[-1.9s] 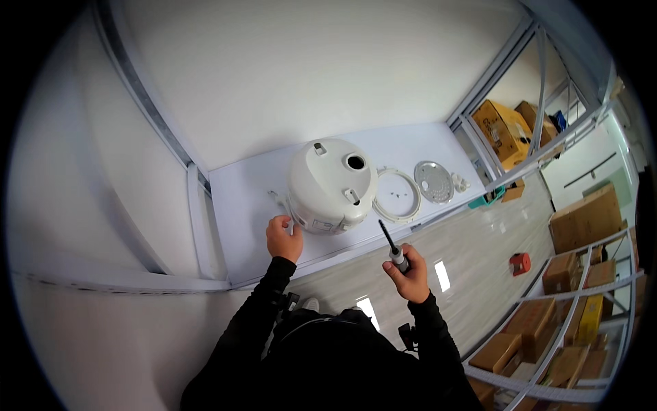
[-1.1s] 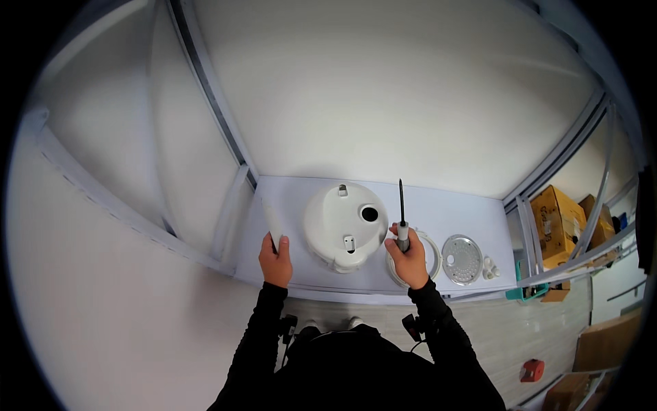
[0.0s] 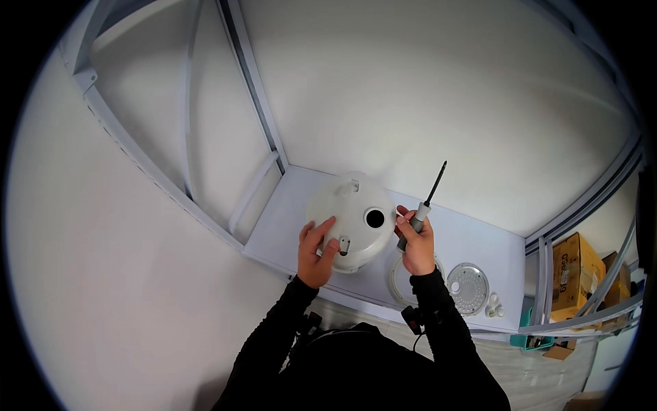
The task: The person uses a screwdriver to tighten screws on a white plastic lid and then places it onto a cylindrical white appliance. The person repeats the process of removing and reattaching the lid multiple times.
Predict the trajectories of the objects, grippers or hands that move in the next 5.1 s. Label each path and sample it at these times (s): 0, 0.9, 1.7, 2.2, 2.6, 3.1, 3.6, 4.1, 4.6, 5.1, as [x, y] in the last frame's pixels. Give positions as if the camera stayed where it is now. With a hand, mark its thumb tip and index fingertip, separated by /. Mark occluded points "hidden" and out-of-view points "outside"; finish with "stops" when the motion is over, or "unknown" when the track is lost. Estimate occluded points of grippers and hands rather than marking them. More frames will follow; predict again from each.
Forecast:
gray-handled screwdriver: [422, 211] [412, 210] [404, 211] [405, 209] [405, 210] [385, 226] [333, 240] [303, 240] [358, 246] [320, 280]
white rice cooker lid: [352, 218] [347, 222] [345, 224] [346, 224] [344, 220] [328, 209] [290, 200] [269, 192] [282, 184] [307, 166]
white rice cooker body: [349, 252] [349, 252] [349, 252] [349, 252] [349, 252] [349, 252] [349, 252] [349, 252] [342, 226] [341, 236]
white plastic lid handle: [336, 213] [334, 217] [336, 220] [284, 191] [284, 191] [284, 191] [284, 191] [284, 191] [284, 191] hidden
left hand: [335, 242]/[333, 219] [334, 247]/[333, 226] [338, 252]/[304, 215] [328, 255]/[312, 219] [326, 253]/[314, 222] [299, 236]/[295, 223] [287, 225]/[284, 212] [302, 246]/[289, 214] [302, 232]/[292, 205] [307, 207]/[313, 195]
right hand: [398, 219]/[403, 218] [388, 224]/[391, 201] [382, 226]/[386, 200] [384, 223]/[388, 200] [382, 226]/[386, 203] [363, 246]/[366, 209] [317, 261]/[306, 225] [286, 260]/[282, 228] [364, 259]/[357, 240] [331, 297]/[328, 279]

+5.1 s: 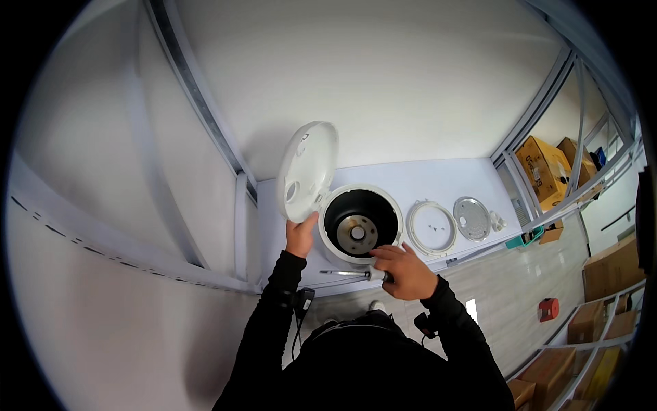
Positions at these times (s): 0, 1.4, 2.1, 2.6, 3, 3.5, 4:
gray-handled screwdriver: [372, 274] [360, 252] [481, 217] [491, 221] [490, 219] [487, 216] [481, 220]
white rice cooker lid: [308, 171] [337, 142] stops
small screw: hidden hidden hidden hidden hidden [439, 215] [441, 198]
left hand: [314, 214]/[313, 199] [321, 244]/[310, 227] [431, 231]/[431, 225] [426, 234]/[424, 229] [426, 232]/[423, 234] [439, 215]/[438, 215] [442, 200]/[443, 200]
right hand: [390, 283]/[379, 269] [353, 268]/[354, 250] [481, 230]/[481, 222] [494, 233]/[493, 223] [493, 230]/[492, 220] [490, 229]/[489, 215] [486, 234]/[483, 215]

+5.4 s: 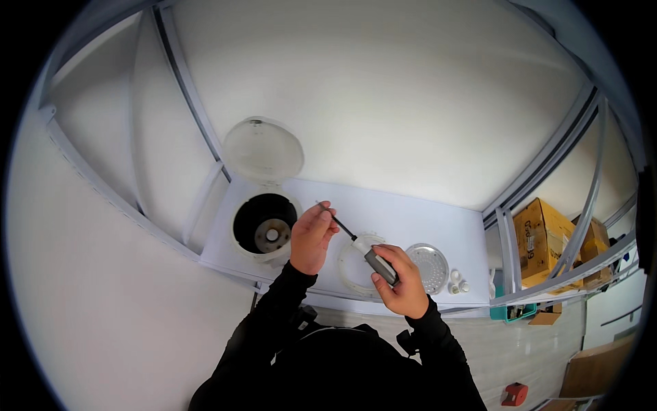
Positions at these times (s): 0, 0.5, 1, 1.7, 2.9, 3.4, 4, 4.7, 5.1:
gray-handled screwdriver: [359, 244] [281, 188] [271, 178] [266, 174] stops
small screw: [317, 202] [258, 145] [254, 134] [251, 132] [253, 130] hidden hidden hidden hidden
left hand: [324, 213]/[329, 204] [280, 205]/[296, 186] [271, 193]/[285, 178] [267, 188]/[281, 176] [261, 181]/[281, 161] [259, 181]/[283, 162] [263, 183]/[280, 164] [262, 177]/[284, 162] [268, 182]/[285, 166]
right hand: [377, 276]/[376, 250] [281, 223]/[285, 199] [256, 211]/[262, 193] [251, 206]/[257, 186] [249, 204]/[270, 187] [247, 203]/[268, 188] [236, 201]/[260, 183] [245, 200]/[266, 182] [242, 199]/[262, 181]

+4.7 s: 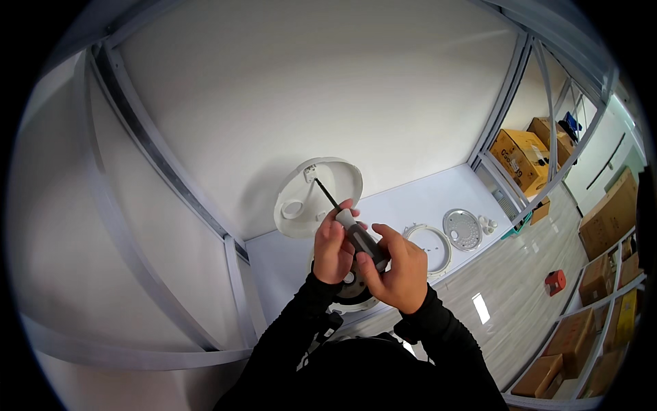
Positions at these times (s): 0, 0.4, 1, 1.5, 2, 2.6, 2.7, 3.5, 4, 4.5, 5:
gray-handled screwdriver: [344, 217] [343, 217] [345, 217] [389, 222] [487, 228] [492, 240] [492, 239] [496, 216] [504, 221] [502, 225] [495, 231]
small screw: hidden hidden hidden hidden hidden hidden hidden [452, 219] [460, 220] [465, 225] [450, 222]
left hand: [340, 225]/[346, 199] [341, 227]/[342, 203] [342, 226]/[345, 200] [343, 226]/[329, 194] [442, 247]/[439, 240] [428, 253]/[426, 249] [428, 253]/[426, 249] [450, 223]/[449, 219] [458, 222]/[458, 217] [462, 228]/[464, 222] [447, 224]/[448, 220]
right hand: [360, 256]/[377, 226] [359, 257]/[375, 227] [361, 259]/[372, 231] [414, 256]/[425, 233] [503, 243]/[506, 231] [503, 239]/[505, 234] [503, 238]/[505, 233] [517, 214]/[515, 211] [525, 219]/[524, 215] [525, 221]/[522, 218] [510, 242]/[508, 226]

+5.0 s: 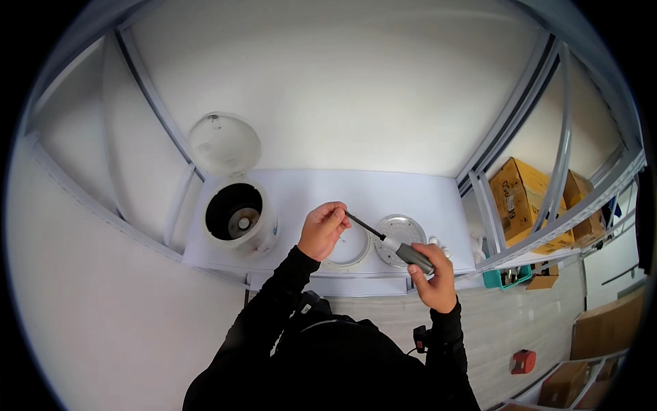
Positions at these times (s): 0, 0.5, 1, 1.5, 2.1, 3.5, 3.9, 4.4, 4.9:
gray-handled screwdriver: [390, 242] [316, 220] [254, 194] [245, 195] [241, 192] stops
small screw: [344, 211] [282, 174] [235, 157] [229, 160] [232, 160] hidden hidden hidden hidden
left hand: [338, 210]/[344, 208] [294, 200]/[302, 195] [253, 198]/[266, 194] [245, 198]/[256, 194] [238, 195]/[252, 187] [245, 195]/[257, 187] [246, 196]/[258, 187] [245, 194]/[255, 186] [241, 191]/[253, 184]
right hand: [408, 267]/[414, 247] [325, 247]/[330, 225] [250, 217]/[257, 197] [239, 215]/[248, 200] [240, 209]/[248, 202] [231, 212]/[243, 196] [226, 210]/[242, 198] [234, 211]/[248, 201] [231, 209]/[245, 202]

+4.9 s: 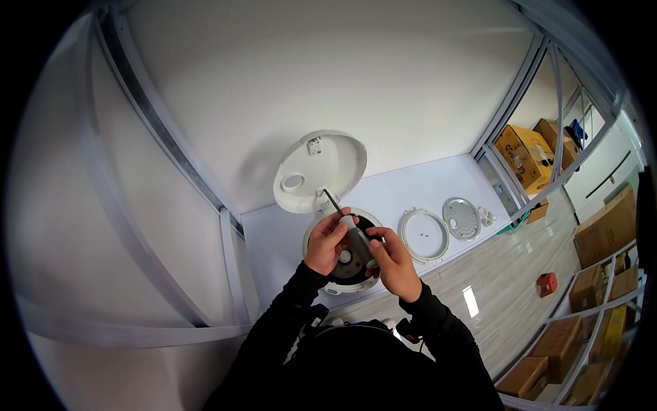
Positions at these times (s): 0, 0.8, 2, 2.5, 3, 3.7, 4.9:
gray-handled screwdriver: [347, 222] [350, 226] [485, 222] [494, 227] [492, 221] [490, 223] [489, 228]
small screw: hidden hidden hidden hidden hidden [443, 208] [457, 212]
left hand: [343, 223]/[348, 210] [340, 223]/[343, 207] [427, 241]/[427, 233] [417, 240]/[415, 236] [415, 237]/[412, 238] [445, 211]/[444, 208] [456, 211]/[456, 211]
right hand: [367, 246]/[368, 233] [368, 252]/[371, 233] [492, 239]/[489, 226] [502, 241]/[499, 227] [501, 234]/[497, 221] [499, 235]/[496, 222] [500, 235]/[492, 229]

